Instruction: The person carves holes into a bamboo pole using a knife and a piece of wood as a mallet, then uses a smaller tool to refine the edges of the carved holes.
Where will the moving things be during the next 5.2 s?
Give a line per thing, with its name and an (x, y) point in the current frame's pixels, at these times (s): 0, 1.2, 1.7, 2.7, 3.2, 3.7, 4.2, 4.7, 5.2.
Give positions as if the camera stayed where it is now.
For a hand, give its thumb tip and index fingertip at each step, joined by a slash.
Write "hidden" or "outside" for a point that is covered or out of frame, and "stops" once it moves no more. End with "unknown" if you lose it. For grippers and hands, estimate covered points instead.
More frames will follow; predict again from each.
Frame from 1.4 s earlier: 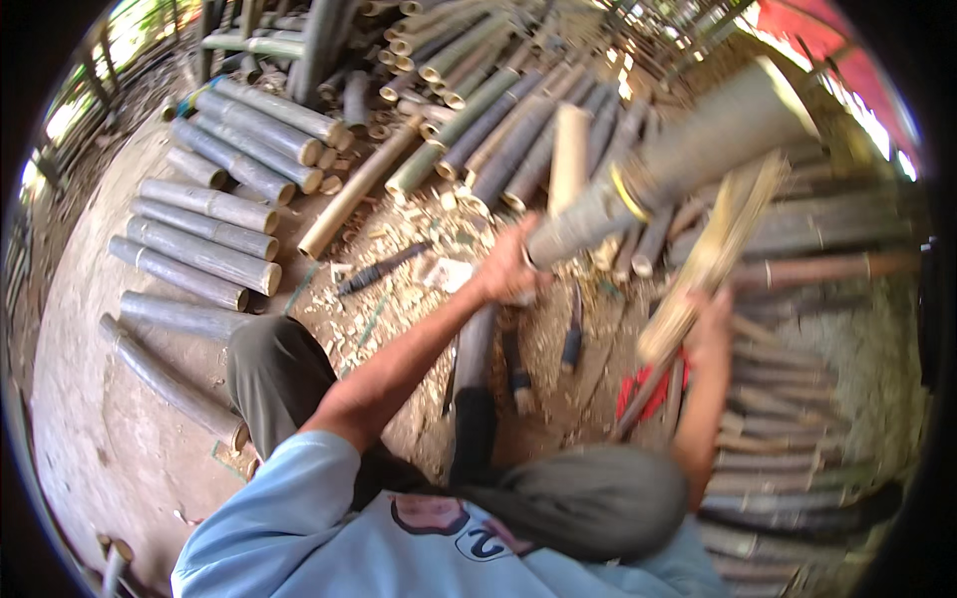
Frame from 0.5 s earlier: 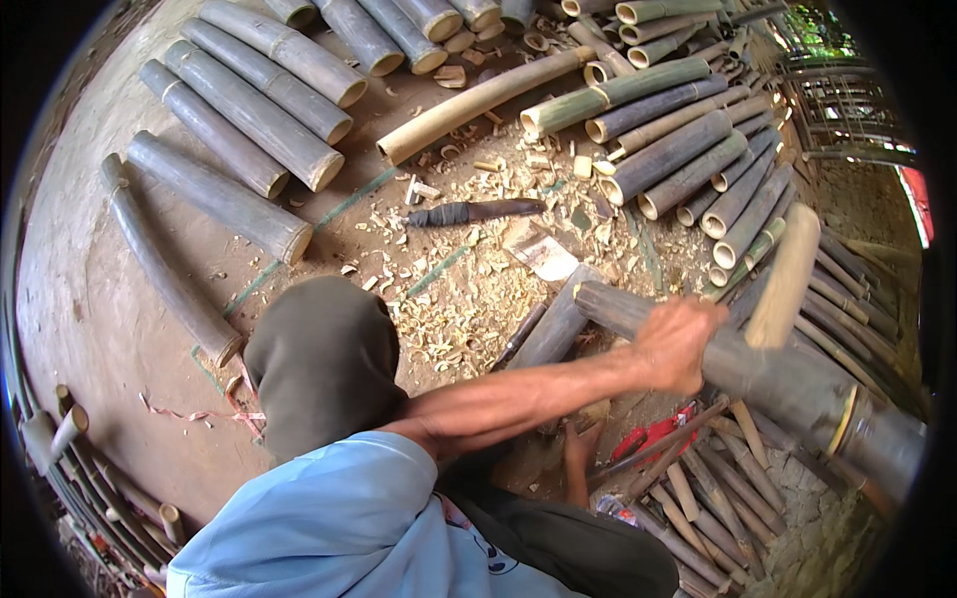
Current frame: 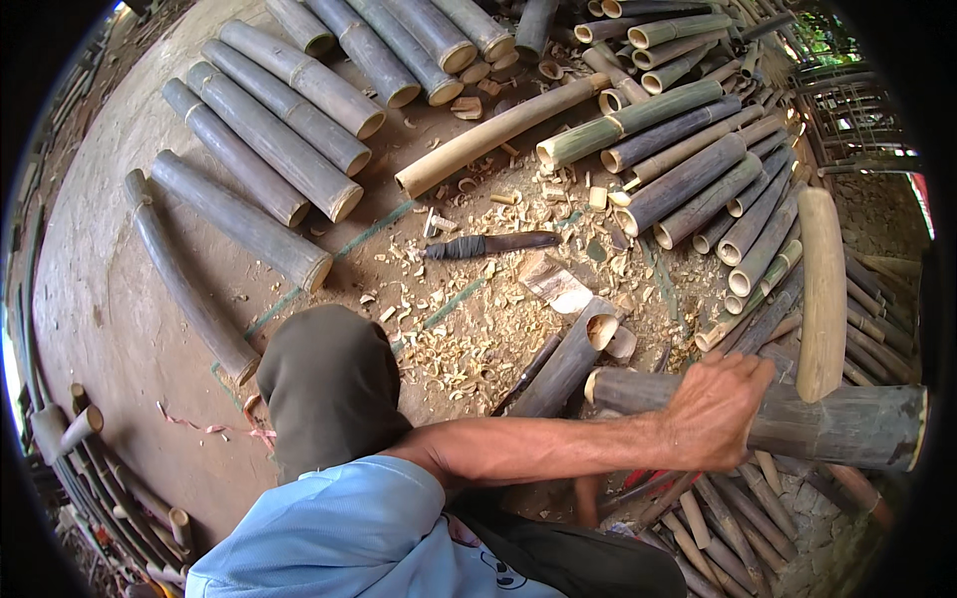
long dark bamboo pole: (785, 419) (431, 114) stops
frayed wooden mallet: hidden (598, 438) (591, 432) (609, 445) (606, 488) stops
long knife with black wrapped handle: (490, 244) (490, 244) (490, 244) (507, 241) (469, 220) (597, 363) (634, 336) stops
green bamboo pole: (755, 292) (755, 292) (755, 292) (755, 292) (755, 292) (755, 292) (749, 296) (752, 291) (711, 359)
pale wooden support block: (574, 302) (574, 302) (574, 302) (574, 302) (574, 302) (574, 302) (547, 285) (540, 288) (587, 319)
left hand: (733, 421)/(751, 384) (532, 378)/(502, 345) (553, 368)/(520, 336) (472, 263)/(470, 227) (442, 247)/(434, 221) (593, 411)/(595, 378) (504, 279)/(525, 246) (504, 294)/(517, 249) (651, 325)/(626, 293)
right hand: (574, 453)/(612, 445) (557, 468)/(576, 466) (554, 451)/(567, 453) (604, 419)/(629, 408) (553, 433)/(574, 429) (592, 411)/(598, 389) (688, 328)/(693, 339) (704, 323)/(709, 334) (600, 444)/(593, 399)

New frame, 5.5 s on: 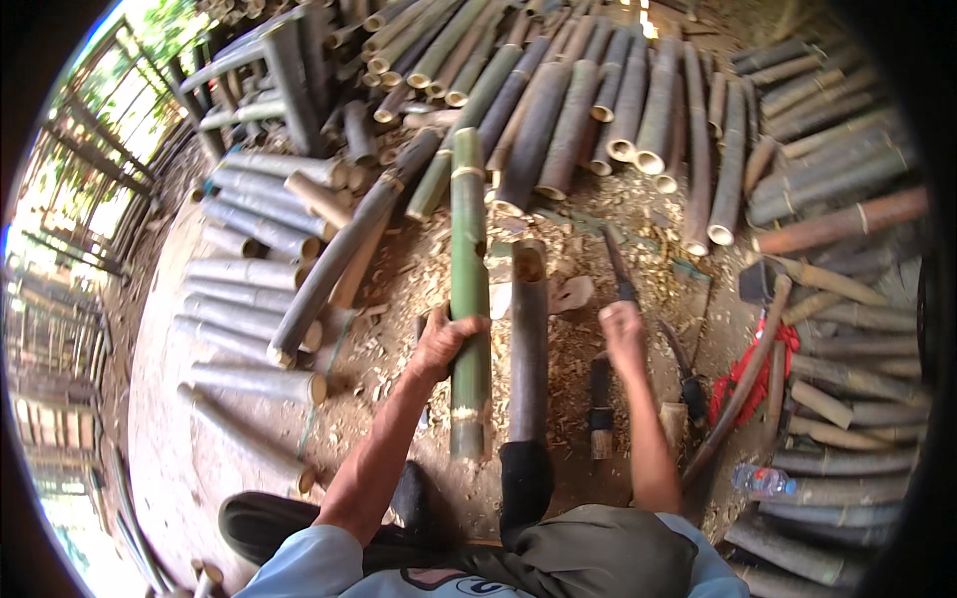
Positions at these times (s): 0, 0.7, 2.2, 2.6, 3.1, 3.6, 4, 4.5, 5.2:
long knife with black wrapped handle: (621, 277) (643, 346) (726, 370) (636, 405) (627, 354) (613, 320) (601, 334) (612, 329) (665, 392)
green bamboo pole: (468, 292) (471, 282) (535, 103) (634, 168) (699, 436) (695, 414) (702, 410) (702, 409) (438, 274)
left hand: (495, 321)/(486, 304) (489, 364)/(464, 336) (554, 190)/(450, 118) (621, 358)/(590, 307) (641, 457)/(656, 392) (625, 435)/(629, 367) (621, 419)/(615, 371) (626, 419)/(614, 364) (405, 352)/(394, 331)
right hand: (608, 316)/(615, 312) (632, 363)/(626, 360) (742, 371)/(719, 363) (591, 432)/(597, 403) (605, 419)/(611, 408) (615, 413)/(621, 401) (626, 408)/(632, 395) (647, 395)/(651, 382) (645, 386)/(635, 384)

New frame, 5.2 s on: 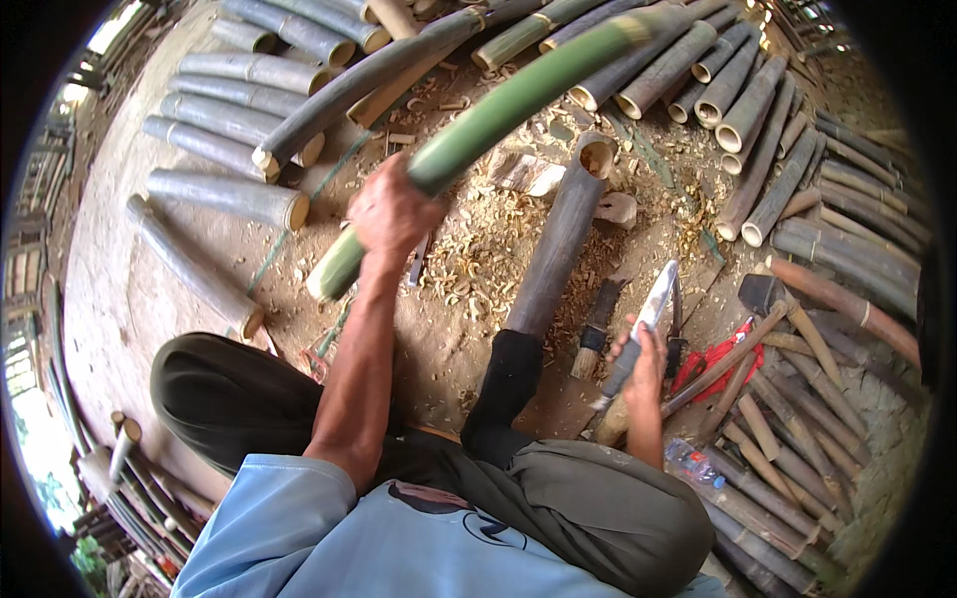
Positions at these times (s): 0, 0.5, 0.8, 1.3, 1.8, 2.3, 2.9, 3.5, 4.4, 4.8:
frayed wooden mallet: (615, 422) (615, 422) (615, 422) (615, 422) (653, 384) (633, 393) (656, 313) (674, 216) (670, 184) (671, 193)
long knife with black wrapped handle: (639, 336) (559, 246) (444, 175) (454, 163) (503, 115) (533, 193) (534, 199) stops
green bamboo pole: (478, 127) (407, 162) stops
gray bamboo tube with slanted open end: (562, 236) (562, 236) (562, 224) (574, 216) stops
short broad knife with wooden handle: (597, 329) (597, 329) (597, 329) (591, 363) (612, 327) stops
left hand: (417, 195)/(411, 168) (529, 296)/(523, 269) (447, 235)/(450, 226) (466, 211)/(467, 203) (495, 160)/(489, 150) (518, 198)/(502, 184) (518, 197)/(489, 186) (515, 206)/(477, 186) (518, 208)/(486, 193) (524, 212)/(487, 202)
right hand: (640, 324)/(629, 318) (564, 269)/(591, 257) (520, 287)/(559, 267) (565, 281)/(606, 272) (599, 335)/(631, 332) (592, 429)/(618, 428) (624, 368)/(638, 336) (628, 274)/(648, 234) (629, 238)/(643, 189) (626, 213)/(664, 174)

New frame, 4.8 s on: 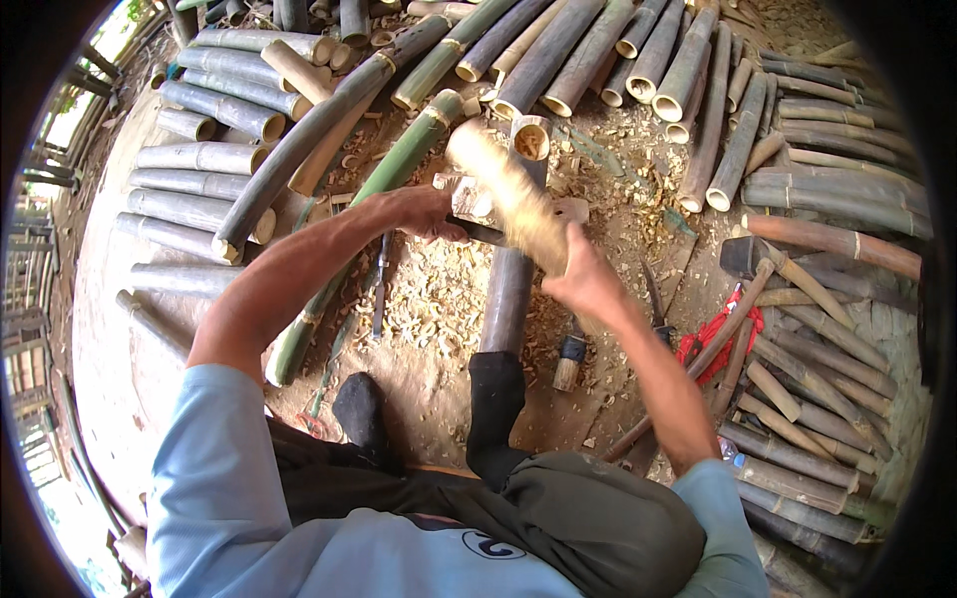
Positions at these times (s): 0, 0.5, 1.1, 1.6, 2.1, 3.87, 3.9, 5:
frayed wooden mallet: (523, 212) (677, 229) (634, 272) (541, 305) (559, 299) (532, 306) (527, 326) (643, 185)
long knife with black wrapped handle: (476, 230) (523, 188) (460, 295) (453, 288) (456, 288) (453, 278) (456, 278) (474, 225)
left hand: (473, 241)/(438, 239) (488, 177)/(466, 178) (428, 299)/(423, 287) (416, 281)/(418, 280) (420, 283)/(418, 283) (430, 278)/(423, 268) (434, 281)/(425, 269) (463, 235)/(425, 227)
right hand: (564, 220)/(598, 167) (659, 277)/(658, 263) (626, 323)/(634, 301) (593, 308)/(590, 275) (597, 306)/(592, 291) (587, 318)/(580, 287) (585, 328)/(575, 294) (640, 258)/(658, 213)

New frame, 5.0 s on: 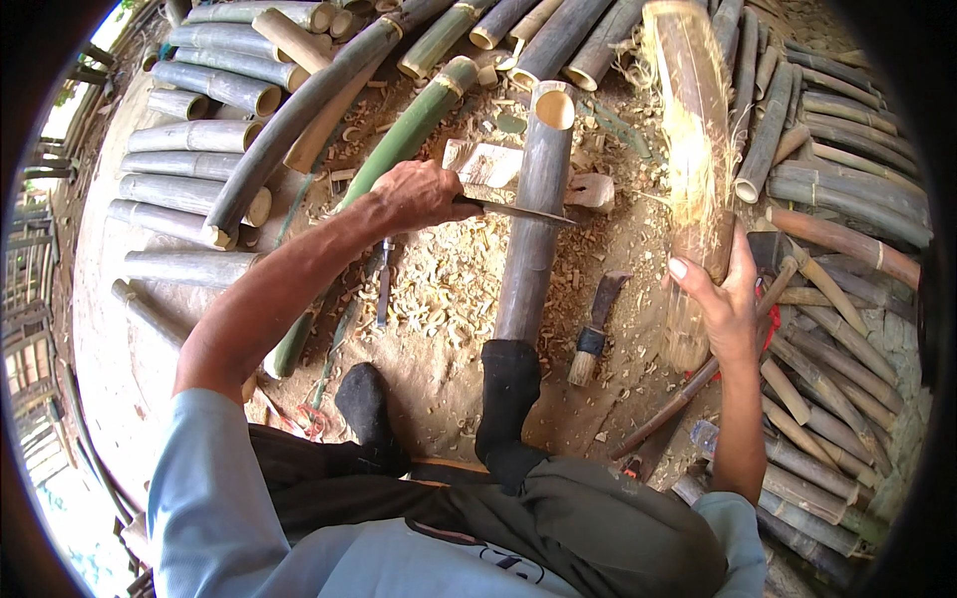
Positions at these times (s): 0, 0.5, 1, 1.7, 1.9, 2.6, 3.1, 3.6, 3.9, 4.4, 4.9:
frayed wooden mallet: (697, 179) (747, 124) (564, 168) (697, 203) (700, 213) (631, 225) (527, 360) (544, 293) (533, 314) (571, 269) (674, 176)
long knife with black wrapped handle: (490, 205) (493, 203) (492, 206) (505, 253) (478, 278) (477, 268) (473, 266) (465, 259) (468, 258) (473, 256) (481, 157)
left hand: (478, 216)/(437, 205) (478, 213)/(443, 202) (484, 224)/(440, 215) (472, 259)/(467, 232) (449, 284)/(445, 260) (445, 271)/(433, 262) (425, 256)/(425, 257) (425, 252)/(422, 249) (429, 253)/(427, 249) (436, 249)/(435, 242) (475, 177)/(458, 173)
right hand: (680, 257)/(698, 206) (664, 198)/(700, 144) (590, 219)/(617, 179) (688, 257)/(675, 234) (688, 270)/(672, 247) (634, 301)/(650, 262) (589, 334)/(579, 303) (599, 293)/(598, 271) (595, 321)/(586, 286) (621, 271)/(613, 238) (656, 269)/(669, 227)

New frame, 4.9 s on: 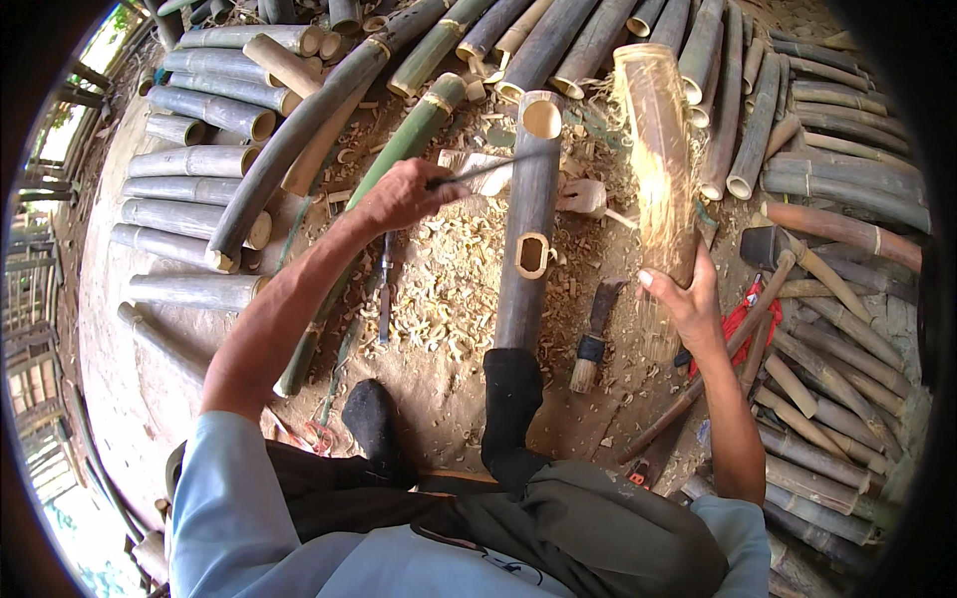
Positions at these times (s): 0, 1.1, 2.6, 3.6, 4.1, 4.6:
frayed wooden mallet: (661, 179) (610, 164) (654, 229) (537, 289) (531, 313) (515, 376)
long knife with black wrapped handle: (471, 173) (486, 221) (473, 283) (453, 269) (456, 266) (471, 251)
left hand: (466, 194)/(450, 190) (474, 235)/(433, 227) (445, 290)/(432, 273) (409, 266)/(408, 264) (414, 263)/(413, 255) (449, 263)/(427, 259)
right hand: (648, 275)/(660, 231) (588, 248)/(613, 209) (645, 275)/(639, 255) (592, 284)/(575, 253) (581, 283)/(562, 263) (577, 384)/(556, 337)

